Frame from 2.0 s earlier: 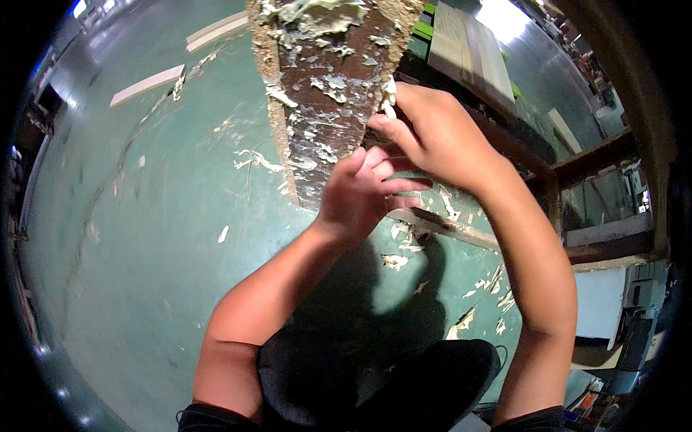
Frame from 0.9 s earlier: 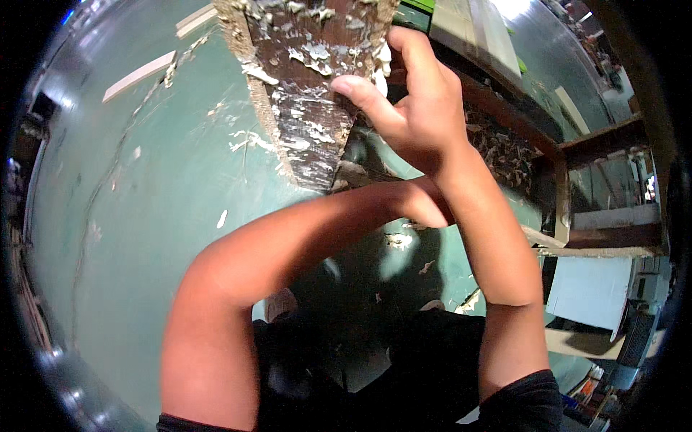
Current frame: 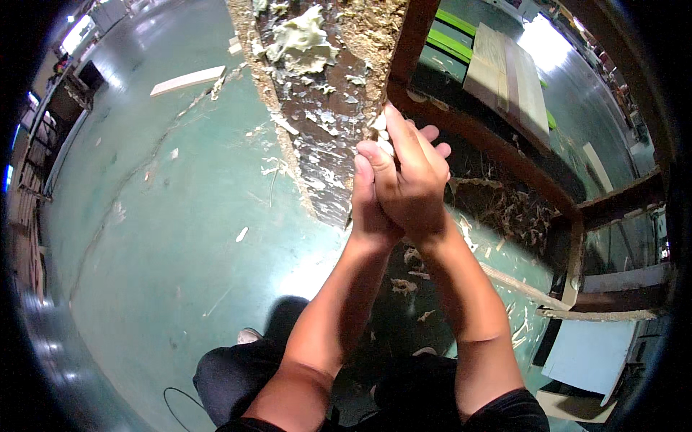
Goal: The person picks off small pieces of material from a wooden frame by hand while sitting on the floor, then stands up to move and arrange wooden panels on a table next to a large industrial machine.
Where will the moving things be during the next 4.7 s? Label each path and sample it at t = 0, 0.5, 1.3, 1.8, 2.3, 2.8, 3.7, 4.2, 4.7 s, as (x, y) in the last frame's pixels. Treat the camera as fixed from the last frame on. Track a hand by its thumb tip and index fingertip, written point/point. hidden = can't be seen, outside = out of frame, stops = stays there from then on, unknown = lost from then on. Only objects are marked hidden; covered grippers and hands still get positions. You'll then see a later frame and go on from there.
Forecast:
small white lump of dried glue: (382, 134) (383, 131) (389, 121) (397, 114) (407, 106) hidden hidden hidden hidden
left hand: (365, 148)/(402, 127) (370, 148)/(405, 124) (391, 148)/(440, 136) (410, 156)/(442, 150) (410, 156)/(431, 135) (216, 121)/(230, 133) (357, 216)/(363, 219) (402, 264)/(399, 263) (359, 240)/(358, 243)
right hand: (367, 145)/(382, 106) (363, 146)/(383, 110) (398, 121)/(396, 118) (371, 115)/(392, 160) (423, 105)/(425, 129) (388, 113)/(353, 117) (360, 132)/(371, 140) (355, 213)/(368, 203) (342, 213)/(358, 213)

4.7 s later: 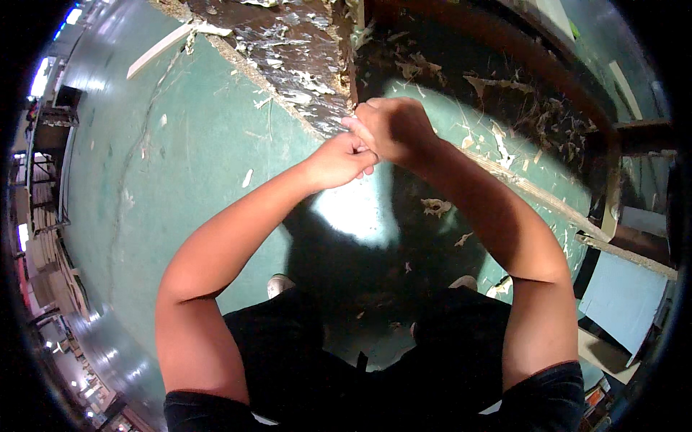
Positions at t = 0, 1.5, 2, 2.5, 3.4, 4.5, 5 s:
left hand: (375, 158)/(375, 162) (346, 124)/(349, 139) (349, 121)/(350, 134) (350, 190)/(352, 196) (312, 113)/(316, 119) (301, 109)/(294, 119) (306, 101)/(285, 112)
right hand: (344, 127)/(366, 125) (353, 125)/(353, 143) (351, 133)/(347, 146) (352, 193)/(354, 202) (343, 164)/(355, 170) (339, 183)/(341, 182) (323, 162)/(328, 166)

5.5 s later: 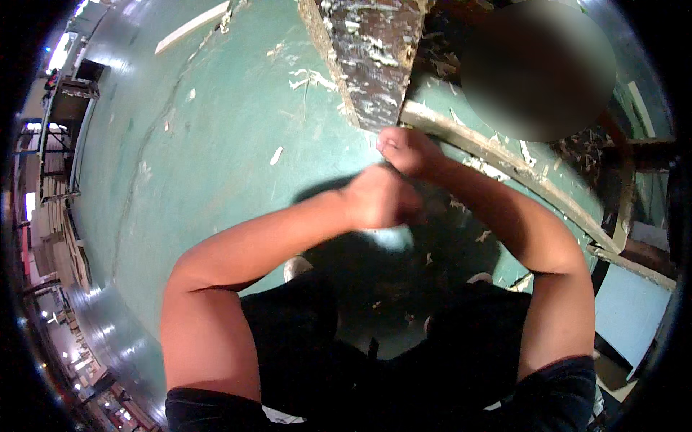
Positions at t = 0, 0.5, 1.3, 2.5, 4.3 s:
left hand: (405, 207)/(397, 203) (371, 164)/(362, 162) (189, 186)/(218, 183) unknown
right hand: (379, 155)/(384, 152) (371, 141)/(361, 144) (67, 230)/(98, 242) unknown

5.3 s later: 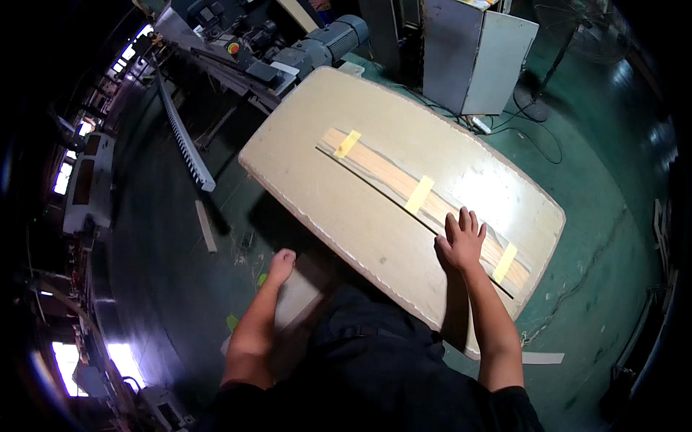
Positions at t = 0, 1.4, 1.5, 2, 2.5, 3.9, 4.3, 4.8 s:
long narrow wood board with three yellow tapes: (417, 194) (417, 194) (417, 194) (417, 194) (417, 194) (406, 190) (402, 188) (405, 197)
left hand: (289, 260)/(290, 261) (359, 161)/(369, 138) (357, 162)/(368, 139) (359, 157)/(361, 138) (359, 156)/(361, 137) (304, 126)/(304, 119) (304, 123)/(304, 117) (328, 147)/(331, 131)
right hand: (438, 237)/(447, 215) (393, 177)/(412, 164) (394, 176)/(412, 165) (398, 177)/(409, 173) (399, 179)/(411, 172) (524, 270)/(544, 276) (520, 275)/(541, 280) (467, 242)/(485, 227)

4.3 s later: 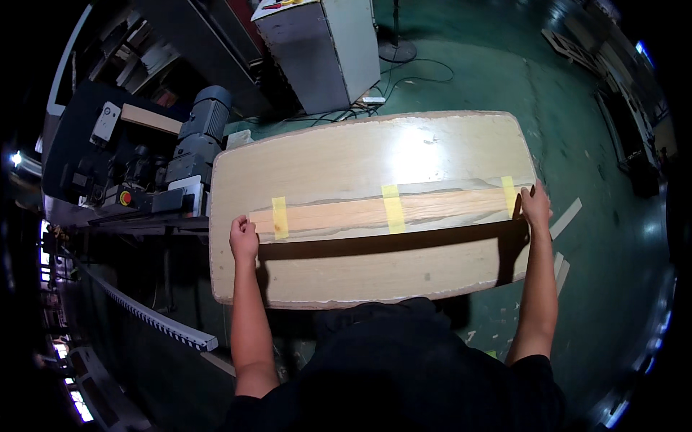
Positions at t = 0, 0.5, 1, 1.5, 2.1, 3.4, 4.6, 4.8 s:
left hand: (250, 222)/(245, 216) (289, 225)/(279, 210) (297, 227)/(275, 207) (295, 227)/(275, 208) (302, 217)/(285, 198) (308, 354)/(310, 348) (292, 416)/(290, 416) (291, 403)/(297, 400)
right hand: (523, 191)/(539, 179) (466, 205)/(470, 181) (409, 217)/(416, 189) (415, 214)/(421, 188) (475, 196)/(488, 179) (440, 383)/(432, 377) (456, 403)/(448, 400) (448, 357)/(443, 358)

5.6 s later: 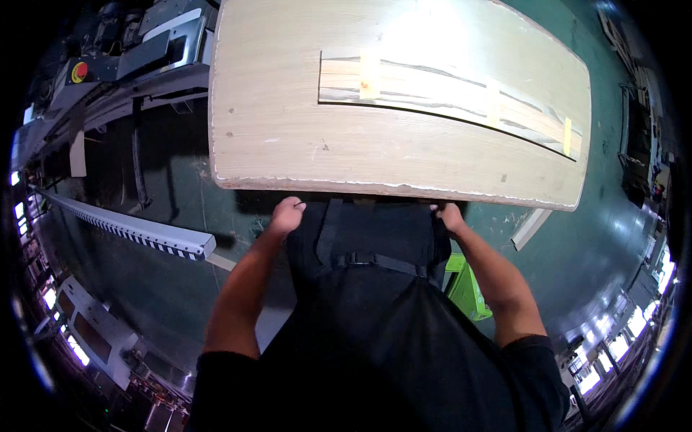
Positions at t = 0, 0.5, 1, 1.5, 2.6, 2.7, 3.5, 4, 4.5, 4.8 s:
rectangular wood panel with yellow label: (78, 154) (78, 154) (78, 154) (78, 154) (137, 123) (140, 122) (244, 72) (345, 44) (390, 97) (401, 144)
left hand: (306, 207)/(302, 211) (317, 257)/(322, 240) (378, 254)/(376, 243) (381, 239)/(380, 232) (163, 165)/(166, 164) (176, 166)/(180, 165) (250, 187)/(251, 177) (241, 126)/(261, 110) (256, 143)/(255, 128) (268, 152)/(273, 137)
right hand: (426, 211)/(431, 211) (433, 246)/(431, 237) (411, 262)/(416, 249) (419, 237)/(420, 228) (282, 175)/(295, 175) (281, 175)/(293, 175) (383, 54)/(376, 48) (516, 74)/(476, 35) (487, 140)/(475, 131) (468, 197)/(462, 189)

